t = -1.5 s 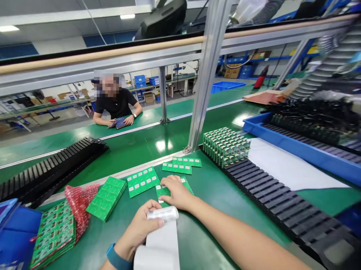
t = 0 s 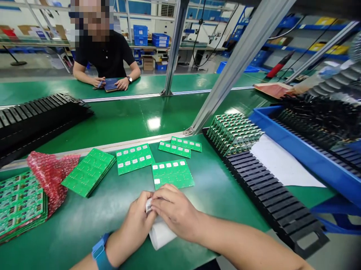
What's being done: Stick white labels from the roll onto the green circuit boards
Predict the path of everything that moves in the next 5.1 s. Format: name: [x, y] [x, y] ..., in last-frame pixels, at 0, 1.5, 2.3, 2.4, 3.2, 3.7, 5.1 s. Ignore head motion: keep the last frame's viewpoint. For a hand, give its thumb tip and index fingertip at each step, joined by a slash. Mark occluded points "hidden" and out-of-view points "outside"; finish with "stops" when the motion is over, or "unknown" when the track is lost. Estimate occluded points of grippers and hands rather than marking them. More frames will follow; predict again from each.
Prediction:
white label roll: [150, 205] [162, 202] [162, 203] [162, 202] [151, 196] [149, 197] [157, 200]
left hand: [154, 207]/[156, 204] [160, 206]/[161, 199] [159, 206]/[161, 199] [159, 205]/[161, 199] [157, 201]/[151, 188] [153, 197]/[155, 193] [159, 201]/[160, 195]
right hand: [154, 204]/[150, 208] [168, 177]/[169, 181] [167, 178]/[167, 177] [166, 179]/[166, 171] [160, 197]/[157, 192] [161, 191]/[157, 191] [180, 169]/[181, 172]

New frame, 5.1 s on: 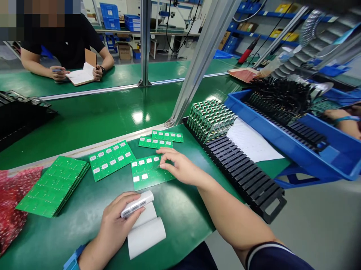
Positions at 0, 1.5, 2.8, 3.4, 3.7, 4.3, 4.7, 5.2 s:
white label roll: [138, 204] [141, 203] [131, 203] [129, 202] [135, 200] stops
right hand: [160, 165]/[162, 169] [155, 173]/[154, 175] [137, 195]/[134, 199] [142, 192]/[141, 197] [155, 167]/[156, 170] [151, 173]/[152, 175] [151, 173]/[152, 175] [150, 174]/[149, 164]

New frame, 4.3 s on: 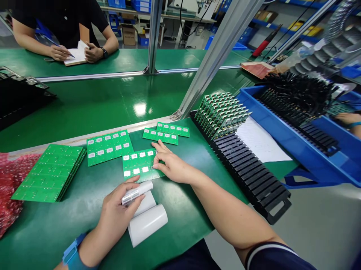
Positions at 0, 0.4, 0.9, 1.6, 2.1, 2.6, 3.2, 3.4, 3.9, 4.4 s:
white label roll: [138, 193] [137, 193] [137, 193] [135, 192] [132, 185] [128, 198] [128, 199] [129, 198] [129, 200] [130, 196]
left hand: [140, 193]/[139, 188] [140, 193]/[139, 189] [140, 193]/[139, 189] [141, 192]/[137, 187] [136, 188]/[131, 182] [138, 194]/[129, 184] [137, 196]/[131, 185] [138, 196]/[131, 185] [136, 196]/[129, 182] [138, 194]/[131, 182]
right hand: [154, 166]/[156, 168] [153, 166]/[155, 168] [153, 167]/[153, 156] [156, 158]/[155, 149] [240, 128]/[252, 116] [138, 193]/[128, 192] [136, 193]/[131, 198] [136, 191]/[135, 199] [135, 194]/[132, 201] [143, 189]/[141, 195]

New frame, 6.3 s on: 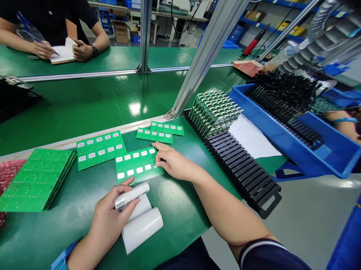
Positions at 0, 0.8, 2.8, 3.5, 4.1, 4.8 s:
white label roll: [132, 196] [132, 196] [123, 205] [122, 215] [117, 207] [121, 201]
green circuit board: [139, 167] [139, 167] [97, 149] stops
green circuit board: hidden hidden hidden [179, 141] [137, 169] [138, 168]
left hand: [136, 197]/[131, 194] [135, 198]/[131, 195] [132, 212]/[123, 203] [129, 224]/[121, 207] [121, 211]/[114, 201] [124, 209]/[116, 192]
right hand: [156, 164]/[157, 167] [153, 166]/[152, 151] [204, 124]/[215, 112] [209, 147]/[205, 130] [149, 183]/[143, 151] [133, 200]/[129, 194]

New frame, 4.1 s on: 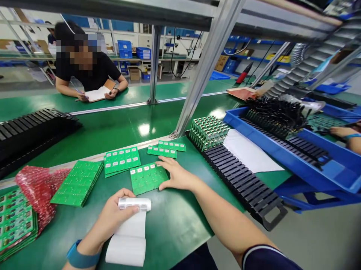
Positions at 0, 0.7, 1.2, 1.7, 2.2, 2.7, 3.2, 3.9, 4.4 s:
white label roll: [135, 204] [139, 198] [135, 210] [135, 208] [135, 207] [137, 205] [149, 202] [149, 207] [154, 212]
left hand: [139, 205]/[132, 201] [141, 204]/[135, 193] [140, 210]/[133, 195] [139, 207]/[135, 191] [138, 207]/[135, 190] [139, 206]/[134, 193] [150, 207]/[146, 199] [147, 210]/[150, 204] [151, 218]/[155, 211]
right hand: [159, 189]/[154, 163] [148, 197]/[145, 193] [136, 211]/[132, 208] [137, 204]/[133, 208] [136, 204]/[132, 206] [134, 204]/[133, 207] [155, 167]/[157, 169] [143, 172]/[143, 175] [142, 187]/[142, 191]

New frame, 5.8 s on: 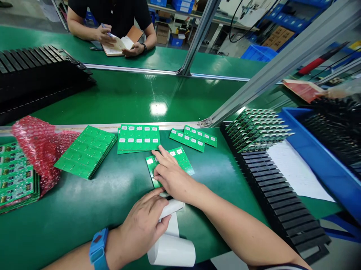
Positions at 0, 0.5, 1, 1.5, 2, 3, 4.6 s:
white label roll: [170, 208] [167, 207] [157, 196] [153, 196] [151, 195] [156, 199] [154, 198]
left hand: [166, 212]/[171, 209] [164, 210]/[168, 207] [158, 199]/[153, 190] [157, 199]/[157, 190] [155, 195]/[155, 191] [159, 201]/[160, 195] [157, 198]/[161, 193]
right hand: [158, 175]/[155, 179] [152, 175]/[151, 155] [159, 168]/[158, 154] [163, 194]/[158, 190] [166, 188]/[160, 191] [178, 166]/[179, 170] [163, 170]/[163, 163]

